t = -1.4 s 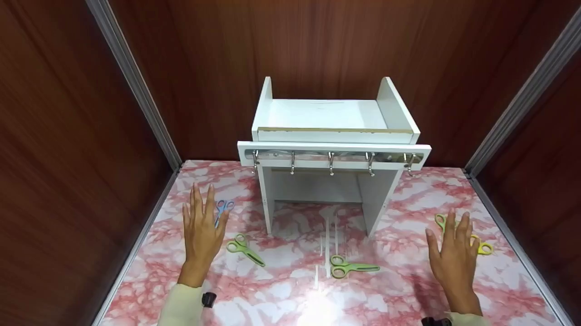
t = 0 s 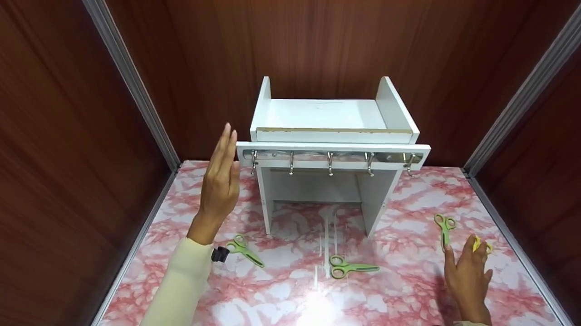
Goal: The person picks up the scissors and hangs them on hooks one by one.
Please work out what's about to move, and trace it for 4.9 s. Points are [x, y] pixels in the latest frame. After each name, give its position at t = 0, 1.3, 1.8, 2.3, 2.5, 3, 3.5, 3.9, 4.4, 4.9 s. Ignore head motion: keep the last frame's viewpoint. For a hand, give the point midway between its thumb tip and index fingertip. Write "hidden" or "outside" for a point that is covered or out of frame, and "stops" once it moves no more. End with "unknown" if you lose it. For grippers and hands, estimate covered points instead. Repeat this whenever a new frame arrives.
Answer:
yellow scissors: [479, 246] [479, 246] [474, 250] [473, 250] [472, 250] [470, 250] stops
left hand: [243, 143] [257, 136] unknown
right hand: [466, 237] [471, 249] [468, 259] [474, 264] [476, 265] stops

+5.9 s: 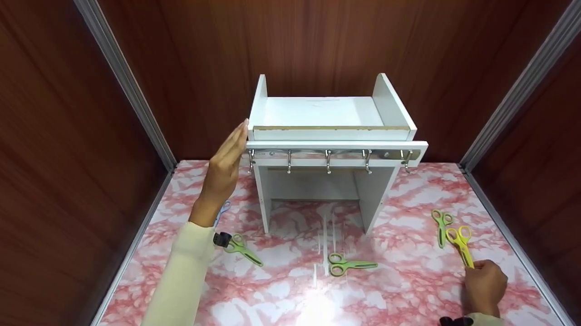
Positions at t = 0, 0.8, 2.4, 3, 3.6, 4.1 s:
yellow scissors: [462, 246] [472, 234] [478, 218] [483, 213] [482, 207] [478, 203]
right hand: [476, 263] [483, 252] [489, 237] [496, 233] [494, 229] [489, 227]

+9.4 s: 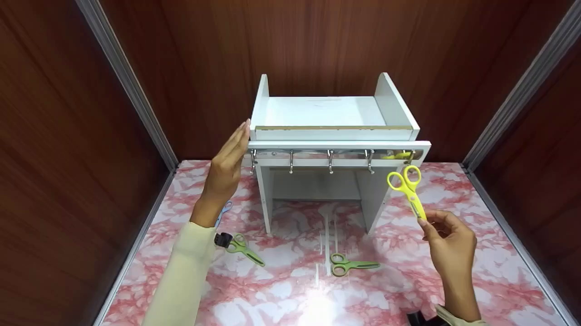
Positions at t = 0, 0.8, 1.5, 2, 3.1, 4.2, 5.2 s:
yellow scissors: [410, 193] [409, 194] [408, 191] [407, 190] [402, 187] stops
right hand: [426, 213] [425, 213] [421, 210] [419, 210] [417, 209] [425, 215] [438, 219]

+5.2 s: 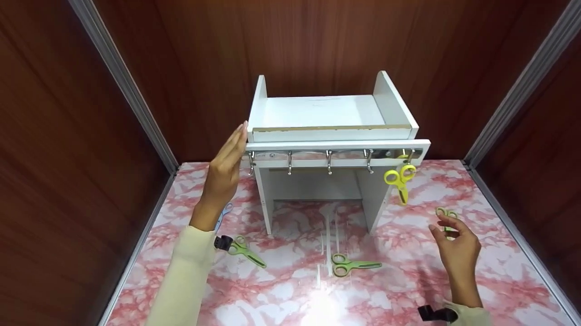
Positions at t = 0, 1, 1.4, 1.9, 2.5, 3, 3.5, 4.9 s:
right hand: [439, 217] [449, 226] [449, 229] [451, 234] [450, 234] [450, 232] [450, 235] [451, 237]

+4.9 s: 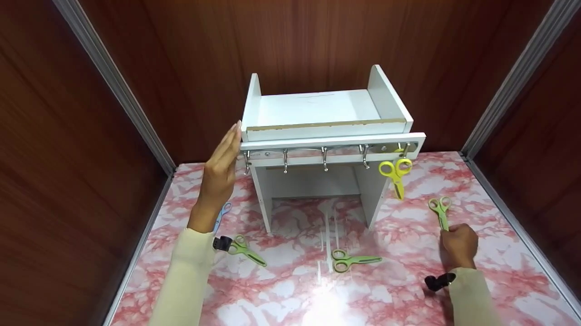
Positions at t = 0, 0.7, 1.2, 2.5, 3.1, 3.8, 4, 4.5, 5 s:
light green scissors: [441, 214] [442, 213] [443, 213] [442, 216] [444, 210] [445, 205] [445, 200] [448, 197] [448, 195]
right hand: [450, 229] [453, 228] [454, 227] [455, 232] [457, 228] [457, 221] [458, 218] [461, 215] [462, 214]

